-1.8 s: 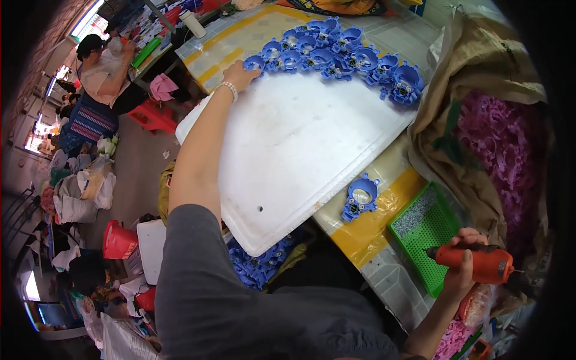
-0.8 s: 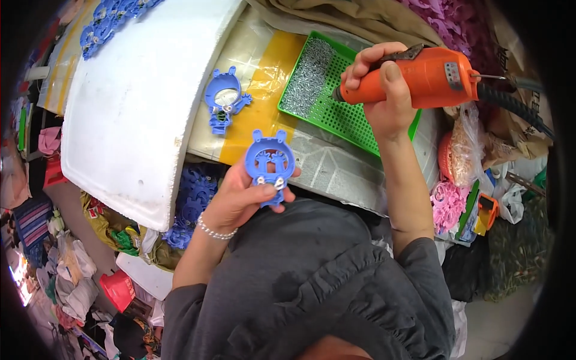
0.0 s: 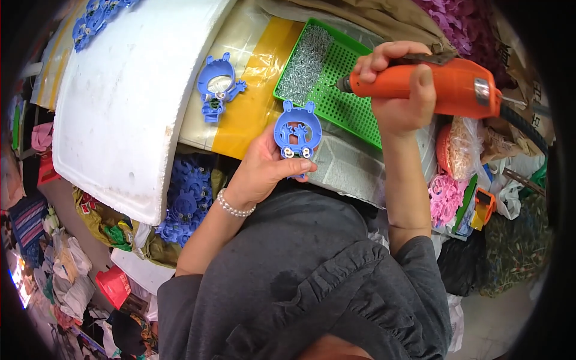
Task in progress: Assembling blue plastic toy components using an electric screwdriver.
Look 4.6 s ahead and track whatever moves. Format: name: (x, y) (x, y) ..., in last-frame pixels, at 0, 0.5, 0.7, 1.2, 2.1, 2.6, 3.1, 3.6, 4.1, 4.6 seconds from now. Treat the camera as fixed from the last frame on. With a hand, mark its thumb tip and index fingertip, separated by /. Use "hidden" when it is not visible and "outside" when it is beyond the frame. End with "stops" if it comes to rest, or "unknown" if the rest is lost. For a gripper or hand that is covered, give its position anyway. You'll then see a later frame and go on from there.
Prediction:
orange electric screwdriver: (425, 85) (424, 193) (415, 194) (400, 190) (414, 88) (411, 88) (431, 112) (396, 204) (377, 197) (417, 193)
right hand: (425, 71)/(390, 49) (455, 237)/(409, 148) (440, 234)/(392, 151) (414, 222)/(369, 143) (407, 70)/(385, 53) (392, 67)/(383, 54) (448, 107)/(411, 66) (434, 246)/(380, 153) (379, 225)/(353, 150) (450, 237)/(418, 150)

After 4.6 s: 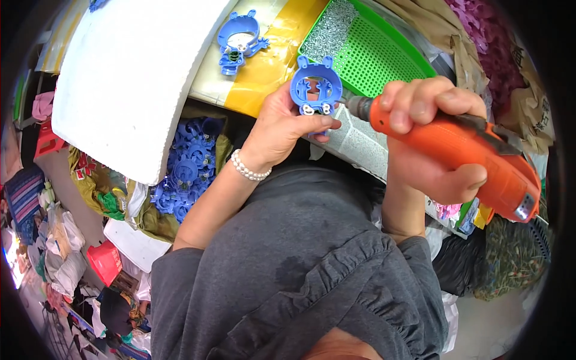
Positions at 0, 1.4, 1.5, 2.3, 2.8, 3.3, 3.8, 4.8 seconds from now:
orange electric screwdriver: (455, 148) (442, 147) (442, 147) (435, 143) (442, 139) (457, 122) (448, 104) (446, 61)
blue plastic toy shell: (316, 92) (188, 181) (181, 188) (172, 209) (172, 209) hidden hidden hidden
blue plastic toy shell: hidden hidden hidden hidden outside outside outside (275, 124)
left hand: (330, 118)/(328, 89) (207, 190)/(190, 170) (197, 197)/(180, 177) (184, 223)/(159, 202) (110, 179)/(93, 175) outside outside (282, 135)/(284, 113)
right hand: (483, 202)/(457, 102) (474, 161)/(439, 100) (473, 161)/(438, 101) (457, 147)/(426, 99) (444, 142)/(422, 97) (457, 124)/(438, 89) (449, 105)/(428, 74) (442, 48)/(418, 28)

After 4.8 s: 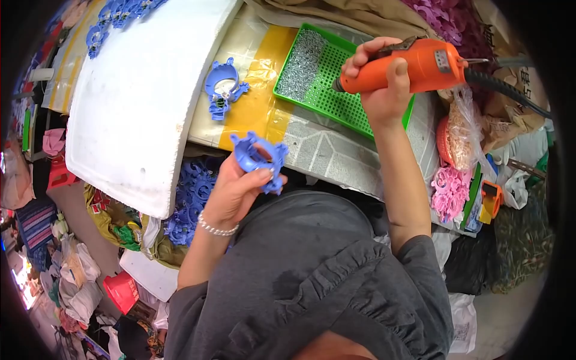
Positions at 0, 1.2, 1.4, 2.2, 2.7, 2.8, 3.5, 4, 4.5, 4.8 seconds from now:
orange electric screwdriver: (403, 70) (423, 92) (418, 131) (384, 137) (377, 145) (391, 144) (412, 80) (393, 64) (397, 66) (400, 68)
blue plastic toy shell: (260, 159) (288, 117) (288, 116) (289, 118) (286, 117) (282, 117) (284, 121) (289, 120) stops
left hand: (266, 169)/(269, 147) (301, 140)/(286, 115) (302, 139)/(286, 115) (304, 139)/(287, 116) (300, 137)/(281, 115) (299, 138)/(280, 116) (298, 142)/(284, 116) (300, 142)/(288, 116) stops
right hand: (395, 59)/(374, 44) (448, 95)/(397, 53) (460, 158)/(396, 80) (386, 146)/(339, 93) (360, 159)/(332, 105) (410, 157)/(354, 94) (412, 68)/(379, 48) (380, 52)/(361, 43) unknown

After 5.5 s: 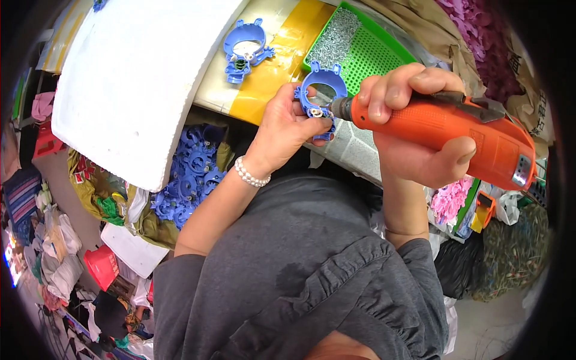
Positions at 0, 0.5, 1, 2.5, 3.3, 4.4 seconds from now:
orange electric screwdriver: (441, 133) (433, 137) (424, 141) (463, 128) (451, 114) (454, 111)
blue plastic toy shell: (322, 97) (323, 96) (323, 96) (304, 111) (182, 190) (174, 213)
left hand: (329, 121)/(317, 95) (329, 121)/(316, 95) (332, 119)/(316, 94) (293, 132)/(308, 93) (188, 195)/(165, 175) (163, 215)/(153, 207)

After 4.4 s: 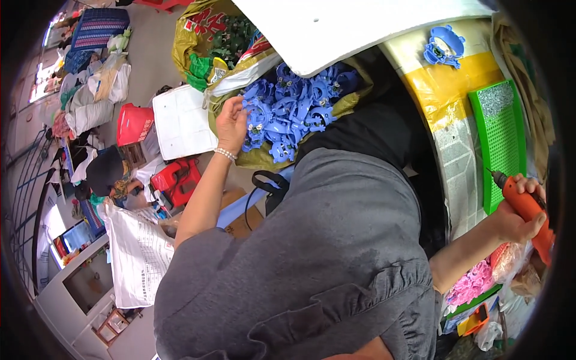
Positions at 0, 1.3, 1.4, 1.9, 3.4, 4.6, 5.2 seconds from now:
orange electric screwdriver: (528, 212) (520, 217) (520, 218) (519, 217) (518, 220) (535, 207) (539, 196)
left hand: (246, 111)/(244, 98) (258, 129)/(244, 118) (258, 128)/(245, 118) (276, 133)/(278, 106) (295, 128)/(305, 105) unknown
right hand: (540, 220)/(536, 184) (533, 226)/(530, 193) (532, 227)/(530, 195) (532, 225)/(530, 194) (533, 230)/(531, 198) (539, 205)/(536, 184) (542, 194)/(538, 176)

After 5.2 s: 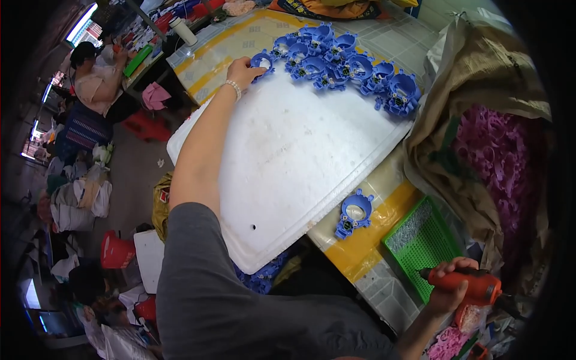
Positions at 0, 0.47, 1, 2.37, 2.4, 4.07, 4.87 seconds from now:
orange electric screwdriver: (464, 283) (461, 297) (465, 295) (475, 288) (475, 286) (468, 292) (434, 338)
blue plastic toy shell: (261, 65) (301, 143) (412, 265) (378, 273) (378, 273) (376, 272) (381, 275)
left hand: (266, 71)/(256, 70) (300, 141)/(305, 142) (418, 276)/(415, 248) (379, 286)/(380, 262) (379, 286)/(380, 262) (371, 288)/(382, 267) (381, 293)/(381, 266)
right hand: (463, 284)/(463, 264) (459, 297)/(461, 273) (438, 285)/(452, 273) (462, 276)/(469, 264) (462, 274)/(468, 263) (486, 300)/(476, 275) outside/(439, 314)

